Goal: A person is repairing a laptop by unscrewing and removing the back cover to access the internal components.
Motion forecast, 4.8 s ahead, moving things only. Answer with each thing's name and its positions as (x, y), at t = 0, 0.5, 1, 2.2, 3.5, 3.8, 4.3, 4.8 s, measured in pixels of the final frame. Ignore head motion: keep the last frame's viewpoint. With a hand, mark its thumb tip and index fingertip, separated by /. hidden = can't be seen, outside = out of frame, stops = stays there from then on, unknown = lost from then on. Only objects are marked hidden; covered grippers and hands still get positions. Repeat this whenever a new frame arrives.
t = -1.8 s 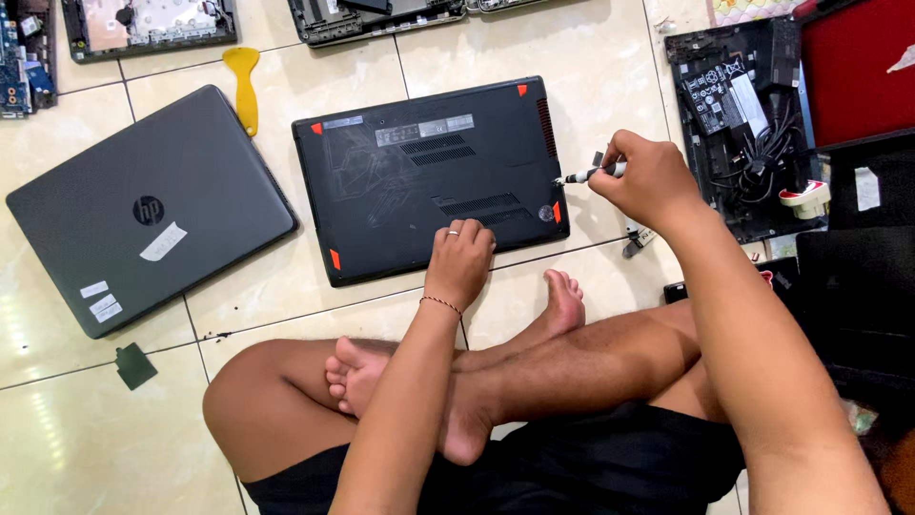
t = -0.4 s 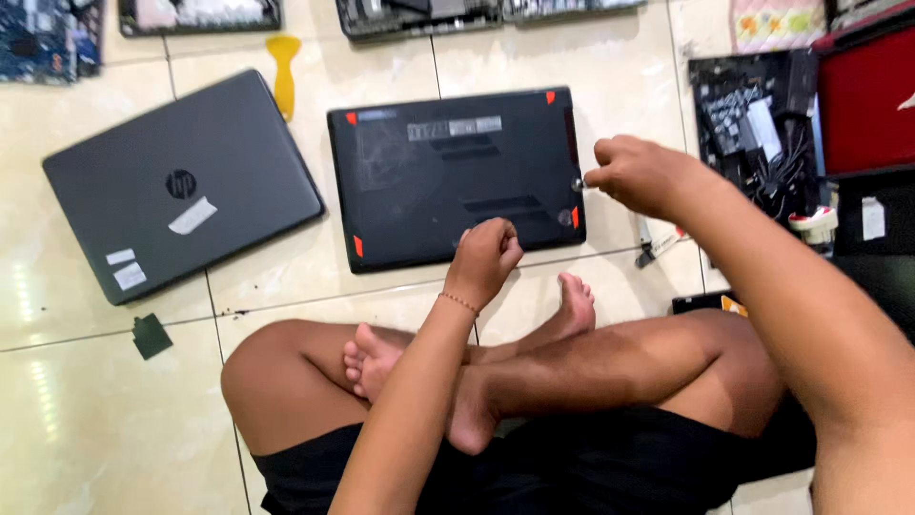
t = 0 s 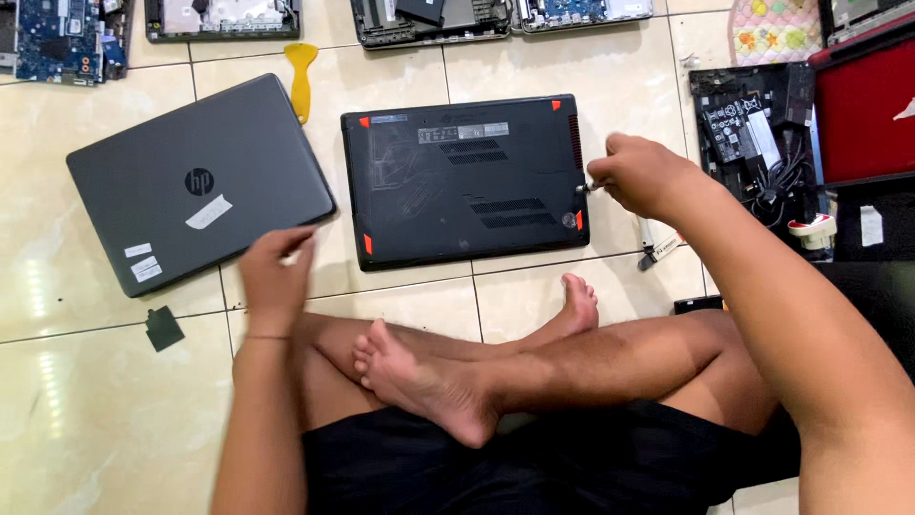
black and silver screwdriver: (593, 186) (588, 180) (582, 182) (593, 174) (587, 176) (593, 174) (587, 177) (620, 178)
left hand: (311, 239)/(314, 230) (297, 290)/(301, 288) (326, 267)/(322, 254) (390, 231)/(351, 193) (398, 225)/(388, 199) (397, 223)/(388, 200) (417, 230)/(412, 208) (406, 227)/(404, 210)
right hand: (608, 187)/(603, 183) (592, 156)/(605, 148) (581, 159)/(598, 135) (592, 176)/(591, 151) (593, 190)/(584, 155) (599, 186)/(594, 155) (602, 175)/(606, 172) (633, 174)/(643, 176)

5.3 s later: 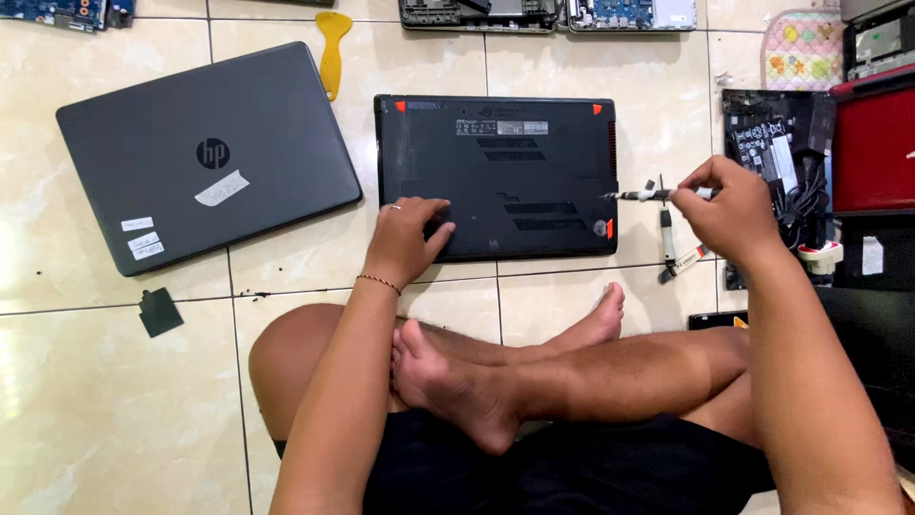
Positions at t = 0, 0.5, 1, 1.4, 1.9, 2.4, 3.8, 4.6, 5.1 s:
black and silver screwdriver: (658, 195) (648, 205) (637, 218) (642, 216) (638, 219) (629, 227) (549, 196) (521, 195) (520, 192)
left hand: (450, 227)/(448, 206) (441, 225)/(444, 205) (441, 228)/(443, 210) (443, 228)/(444, 211) (444, 228)/(444, 211) (460, 231)/(460, 210) (367, 241)/(360, 236) (394, 217)/(379, 202) (401, 213)/(379, 201)
right hand: (681, 192)/(685, 194) (665, 213)/(671, 209) (651, 236)/(646, 231) (662, 231)/(651, 234) (656, 231)/(640, 239) (639, 233)/(621, 242) (560, 194)/(565, 191) (531, 198)/(552, 192) (526, 190)/(543, 188)

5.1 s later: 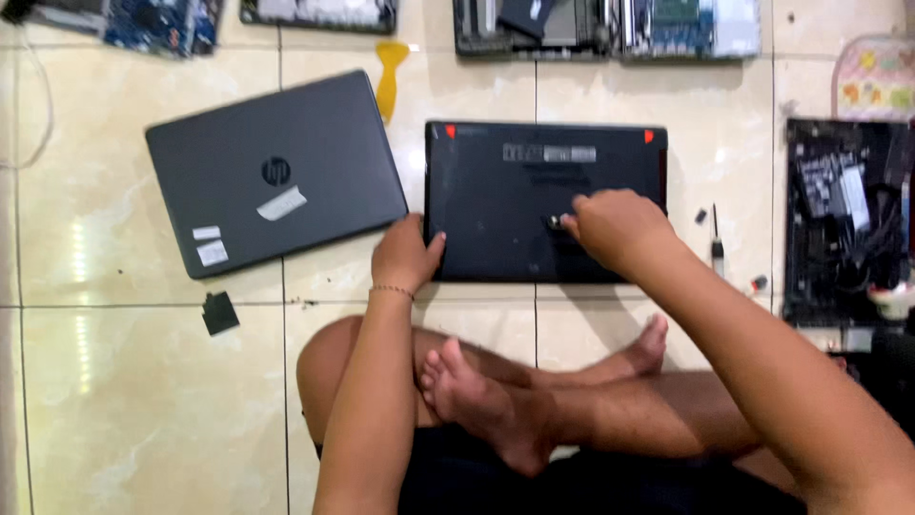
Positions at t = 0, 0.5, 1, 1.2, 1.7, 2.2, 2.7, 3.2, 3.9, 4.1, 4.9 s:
left hand: (441, 235)/(421, 222) (446, 256)/(425, 225) (438, 230)/(424, 209) (439, 230)/(424, 212) (440, 230)/(422, 212) (441, 231)/(423, 214) (440, 230)/(422, 211) (475, 243)/(476, 208) (525, 267)/(534, 232) stops
right hand: (567, 220)/(585, 217) (549, 229)/(553, 212) (564, 215)/(555, 196) (568, 208)/(572, 186) (568, 219)/(559, 183) (576, 230)/(553, 198) (577, 222)/(596, 218) (560, 219)/(564, 199) (569, 228)/(582, 220) (561, 238)/(561, 219) (553, 224)/(552, 190)

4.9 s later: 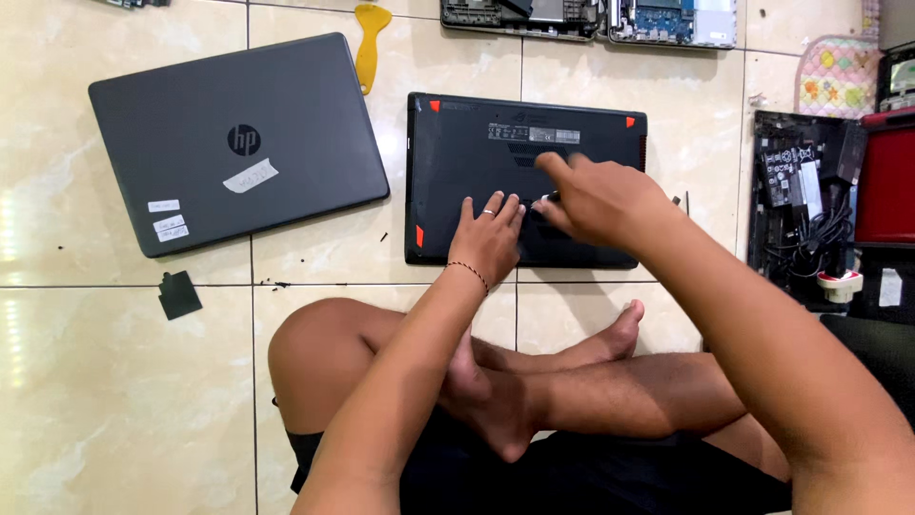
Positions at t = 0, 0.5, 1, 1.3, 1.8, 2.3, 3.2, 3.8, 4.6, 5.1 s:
black and silver screwdriver: (545, 202) (540, 204) (541, 202) (545, 201) (546, 203) (544, 204) (553, 199) (549, 200) (555, 199) (572, 199)
right hand: (548, 201)/(546, 167) (550, 200)/(535, 180) (564, 202)/(555, 200) (562, 199)/(585, 198) (565, 198)/(581, 196) (555, 201)/(542, 178) (557, 207)/(561, 176) (564, 200)/(559, 173) (566, 200)/(566, 174) (582, 197)/(588, 193)

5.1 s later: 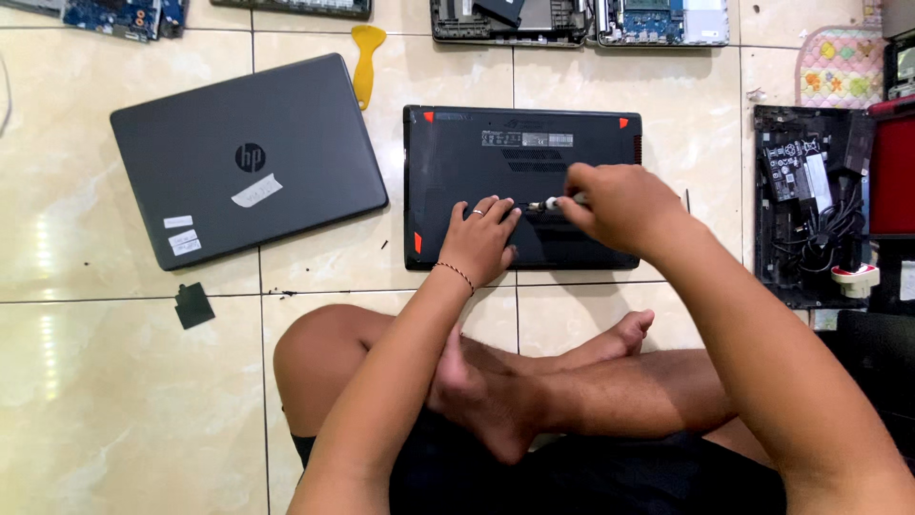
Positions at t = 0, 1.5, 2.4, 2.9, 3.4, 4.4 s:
black and silver screwdriver: (559, 202) (444, 202) (407, 216) (407, 195) (404, 206) (403, 211)
left hand: (510, 250)/(519, 214) (396, 257)/(383, 257) (399, 219)/(411, 190) (422, 191)/(416, 191) (434, 209)/(430, 190) (437, 219)/(425, 199)
right hand: (568, 199)/(575, 195) (451, 195)/(457, 192) (440, 204)/(417, 214) (415, 196)/(422, 184) (419, 203)/(413, 188) (419, 219)/(404, 188)

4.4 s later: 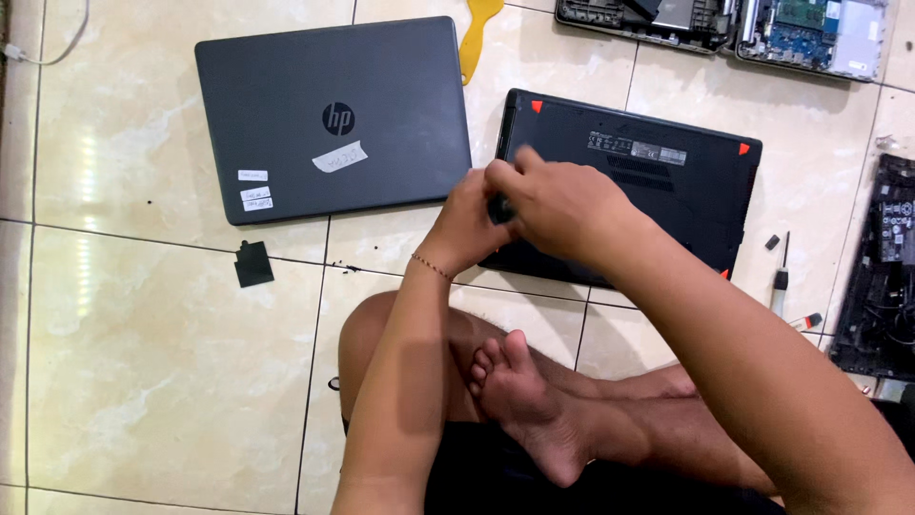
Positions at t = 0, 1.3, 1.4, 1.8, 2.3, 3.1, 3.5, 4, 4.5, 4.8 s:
black and silver screwdriver: (500, 209) (503, 198) (502, 201) (508, 204) (520, 202) (585, 79) (564, 77) (535, 87) (543, 81) (539, 71)
left hand: (527, 220)/(517, 196) (499, 212)/(498, 207) (496, 208)/(499, 210) (502, 213)/(503, 209) (499, 208)/(496, 204) (470, 233)/(470, 233) (482, 211)/(474, 216) (529, 163)/(502, 119) (536, 159)/(516, 105) (535, 160)/(515, 104)
right hand: (516, 222)/(506, 184) (511, 205)/(515, 179) (526, 204)/(519, 181) (530, 206)/(506, 172) (539, 189)/(546, 184) (591, 77)/(602, 73) (579, 69)/(588, 68) (552, 71)/(570, 77) (562, 87)/(550, 73) (548, 74)/(535, 33)

